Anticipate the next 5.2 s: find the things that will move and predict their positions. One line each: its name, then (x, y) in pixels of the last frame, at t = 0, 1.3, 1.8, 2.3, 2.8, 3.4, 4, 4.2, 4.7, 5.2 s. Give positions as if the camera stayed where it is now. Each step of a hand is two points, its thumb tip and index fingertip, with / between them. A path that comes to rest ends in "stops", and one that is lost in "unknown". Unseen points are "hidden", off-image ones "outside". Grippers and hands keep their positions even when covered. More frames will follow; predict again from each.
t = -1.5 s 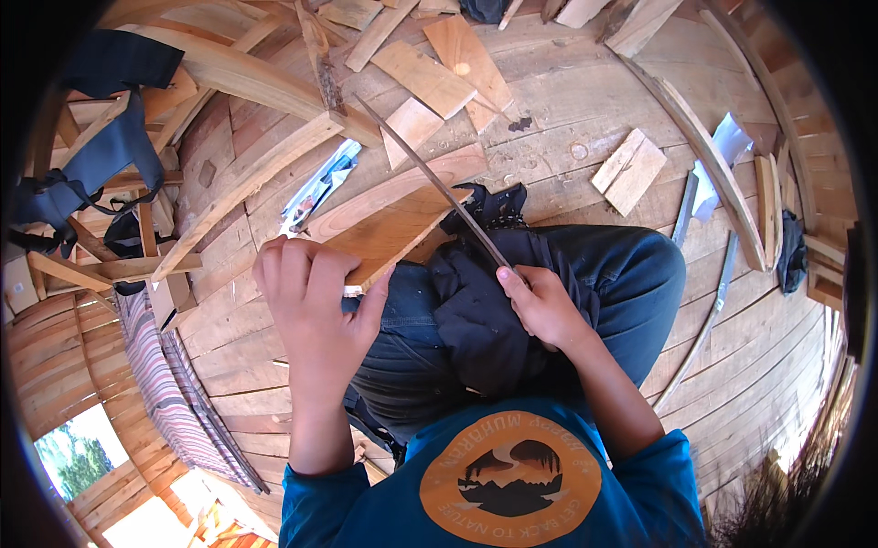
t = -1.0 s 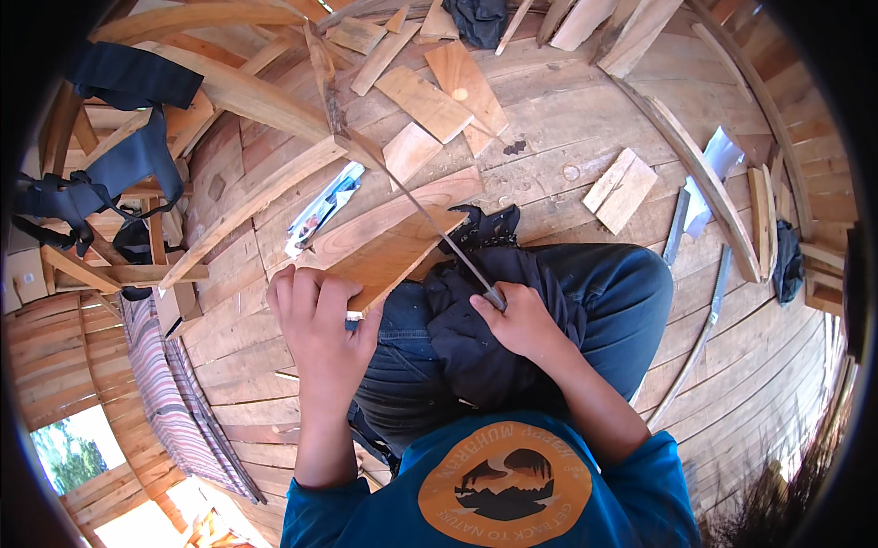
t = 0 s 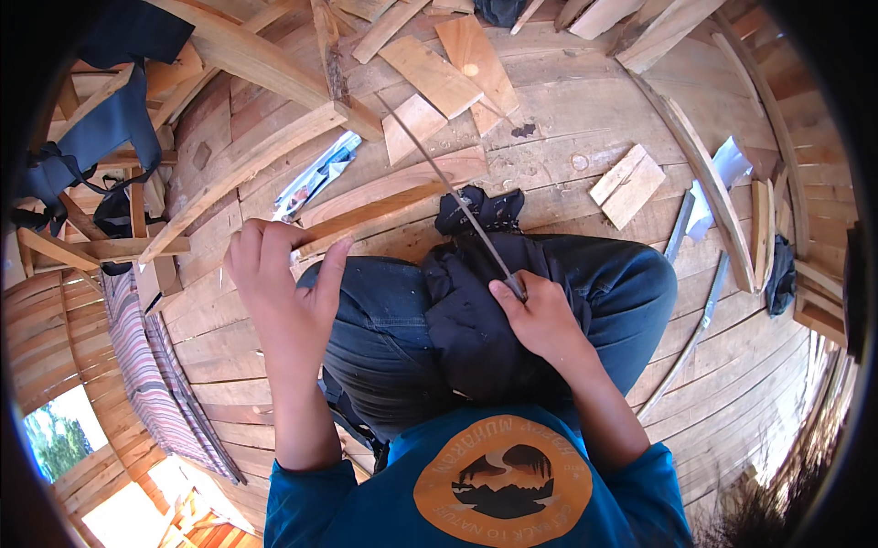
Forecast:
tapered wooden board: (368, 218) (367, 198) (370, 208) (384, 205) (392, 206) (374, 210) (358, 180) (361, 174) (355, 175) (375, 181)
machete with wooden handle: (462, 207) (394, 154) (380, 152) (388, 150) (418, 161) (414, 182) (436, 173) (437, 174) (463, 181) (451, 175)
left hand: (348, 248)/(310, 245) (365, 219)/(334, 193) (379, 230)/(344, 202) (392, 228)/(356, 196) (397, 229)/(359, 197) (363, 230)/(328, 203) (327, 182)/(310, 163) (332, 173)/(314, 151) (322, 175)/(306, 149) (349, 195)/(327, 159)
right hand: (494, 287)/(515, 301) (432, 300)/(458, 300) (438, 280)/(462, 291) (452, 282)/(475, 291) (461, 281)/(484, 294) (459, 262)/(476, 270) (472, 250)/(494, 256) (474, 254)/(492, 262) (491, 246)/(509, 254) (474, 277)/(502, 296)

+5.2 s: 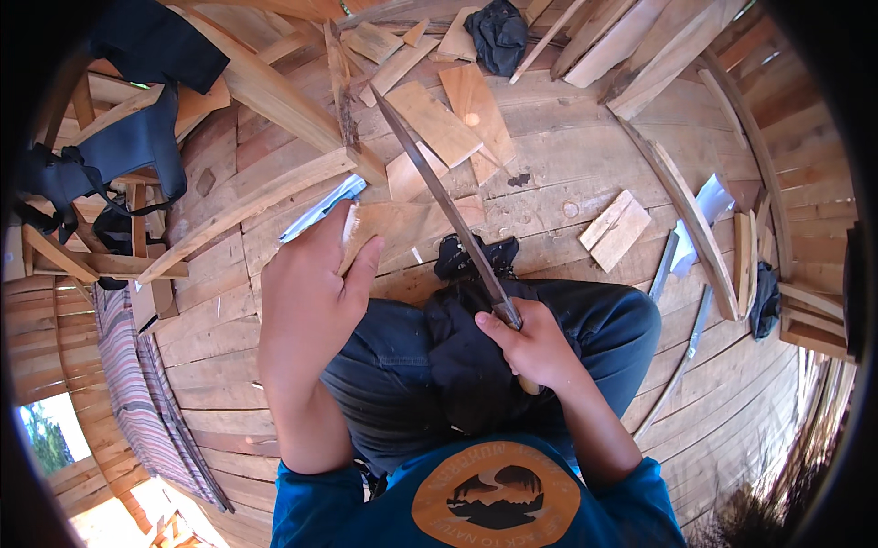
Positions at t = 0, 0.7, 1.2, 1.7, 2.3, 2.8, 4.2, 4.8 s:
tapered wooden board: (395, 230) (405, 266) (432, 280) (415, 274) (475, 274) (448, 239) (431, 195) (440, 184)
machete with wooden handle: (457, 223) (495, 222) (525, 222) (467, 233) (566, 206) (553, 183) (583, 161) (541, 118)
left hand: (372, 243)/(350, 206) (372, 302)/(360, 275) (369, 369)/(393, 343) (379, 343)/(390, 331) (451, 365)/(469, 359) (454, 340)/(469, 328) (421, 205)/(405, 202) (421, 199)/(405, 189)

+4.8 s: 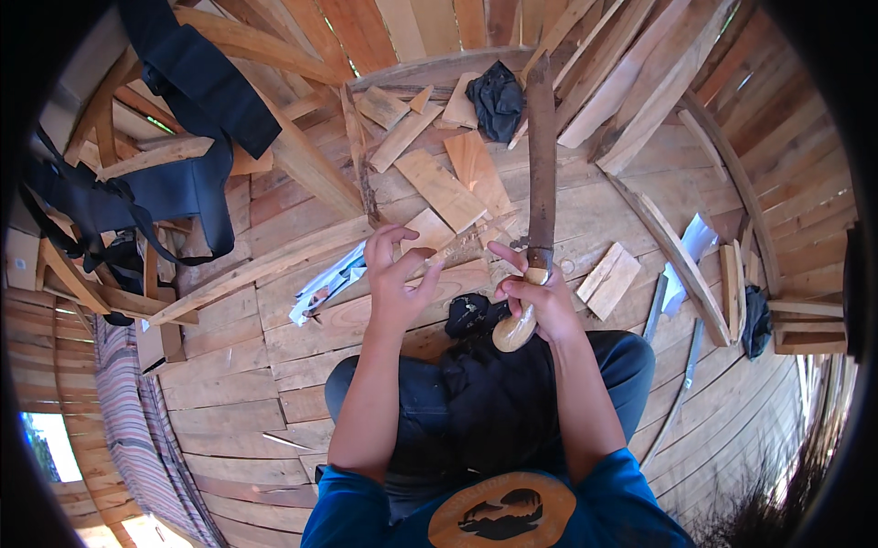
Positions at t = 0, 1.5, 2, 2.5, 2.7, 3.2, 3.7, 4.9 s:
tapered wooden board: (456, 253) (422, 244) (411, 250) (418, 248) (419, 251) (416, 248) (411, 257) (416, 256)
machete with wooden handle: (542, 192) (457, 262) (455, 263) (468, 261) (462, 257) (466, 263) (457, 265) (466, 261)
left hand: (438, 266)/(424, 257) (397, 241)/(389, 239) (391, 249)/(381, 249) (404, 253)/(392, 247) (405, 254)/(395, 248) (401, 255)/(390, 248) (402, 260)/(389, 250) (407, 269)/(392, 252)
right hand: (506, 287)/(521, 271) (468, 353)/(477, 350) (480, 315)/(483, 348) (499, 306)/(500, 347) (499, 310)/(500, 352) (495, 313)/(501, 351) (493, 318)/(501, 350) (491, 299)/(497, 337)

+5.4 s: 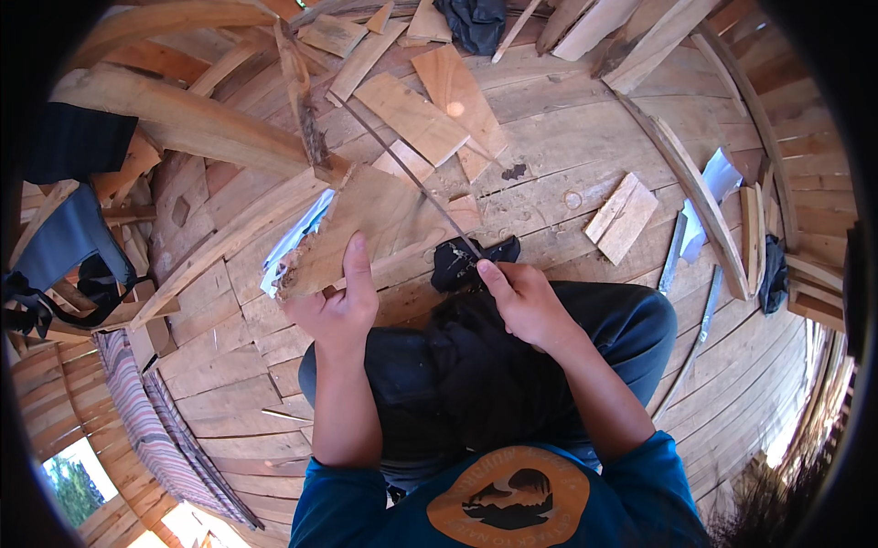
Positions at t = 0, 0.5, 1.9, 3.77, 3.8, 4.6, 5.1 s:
tapered wooden board: (365, 226) (362, 228) (355, 225) outside outside outside outside
machete with wooden handle: (439, 210) (454, 202) (435, 211) (319, 429) (323, 431) (312, 438) (315, 451)
left hand: (354, 240)/(336, 226) (354, 241)/(335, 228) (347, 238)/(324, 226) outside outside outside outside
right hand: (480, 263)/(495, 294) (495, 265)/(506, 296) (477, 269)/(473, 317) (436, 499)/(460, 508) (437, 497)/(460, 507) (445, 518)/(469, 523) (446, 521)/(466, 523)

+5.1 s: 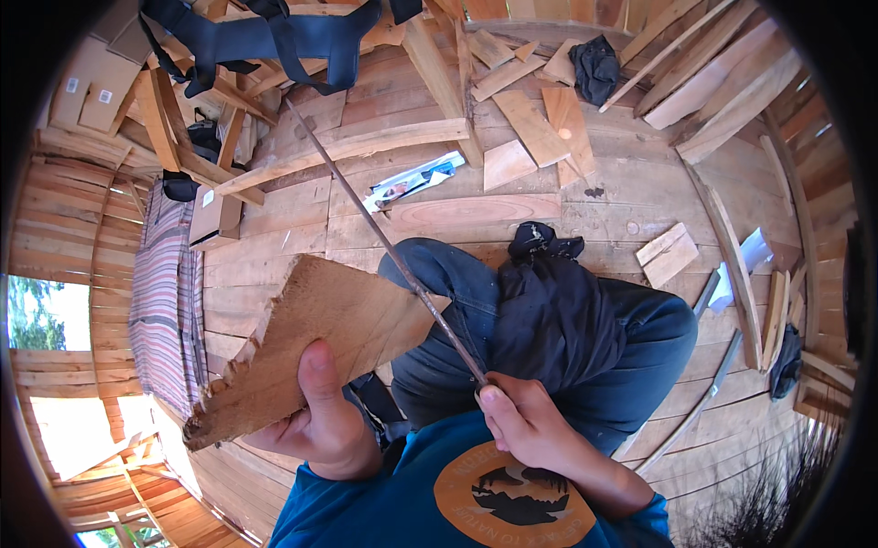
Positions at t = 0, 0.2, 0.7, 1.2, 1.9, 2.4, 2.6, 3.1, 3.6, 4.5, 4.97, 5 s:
tapered wooden board: (322, 342) (322, 334) (326, 354) (306, 368) (312, 372) (308, 376) (308, 378) (304, 374) (308, 358) (306, 360) (303, 348) (302, 343)
machete with wooden handle: (405, 271) (412, 275) (416, 288) (407, 297) (389, 303) (388, 302) (404, 305) (391, 311) (398, 299) (408, 304) (472, 292) (476, 293)
left hand: (318, 345)/(249, 317) (317, 351)/(251, 322) (323, 365)/(244, 342) (274, 384)/(204, 368) (250, 397)/(193, 383) (256, 402)/(197, 396) (258, 400)/(195, 400) (271, 395)/(195, 399) (254, 377)/(199, 374) (246, 366)/(188, 367) (245, 354)/(184, 357) (239, 347)/(181, 350)
right hand: (489, 383)/(494, 416) (488, 384)/(493, 416) (478, 383)/(487, 401) (465, 407)/(484, 407) (477, 393)/(490, 384) (488, 388)/(501, 377) (481, 398)/(496, 396) (478, 409)/(489, 412) (498, 381)/(506, 374) (475, 401)/(493, 407) (519, 370)/(533, 373) (521, 372)/(535, 376)

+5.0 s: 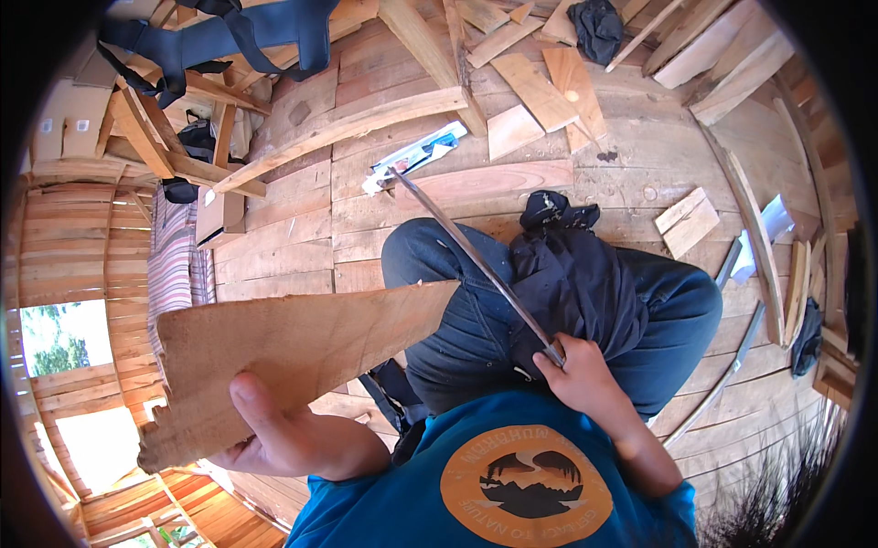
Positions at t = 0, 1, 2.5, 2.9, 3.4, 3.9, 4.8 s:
tapered wooden board: (295, 352) (572, 94) (565, 154) (575, 151) (588, 153) (567, 120) (559, 113)
machete with wooden handle: (487, 271) (657, 183) (624, 156) stops
left hand: (227, 367)/(178, 372) (585, 105)/(591, 84) (600, 154)/(599, 140) (598, 164)/(603, 138) (558, 151)/(561, 99) (513, 134)/(510, 122) (510, 130)/(502, 120)
right hand: (538, 354)/(553, 357) (641, 235)/(645, 249) (637, 189)/(660, 167) (640, 180)/(648, 175) (640, 176)/(646, 176) (595, 209)/(605, 204) (598, 223)/(606, 202)

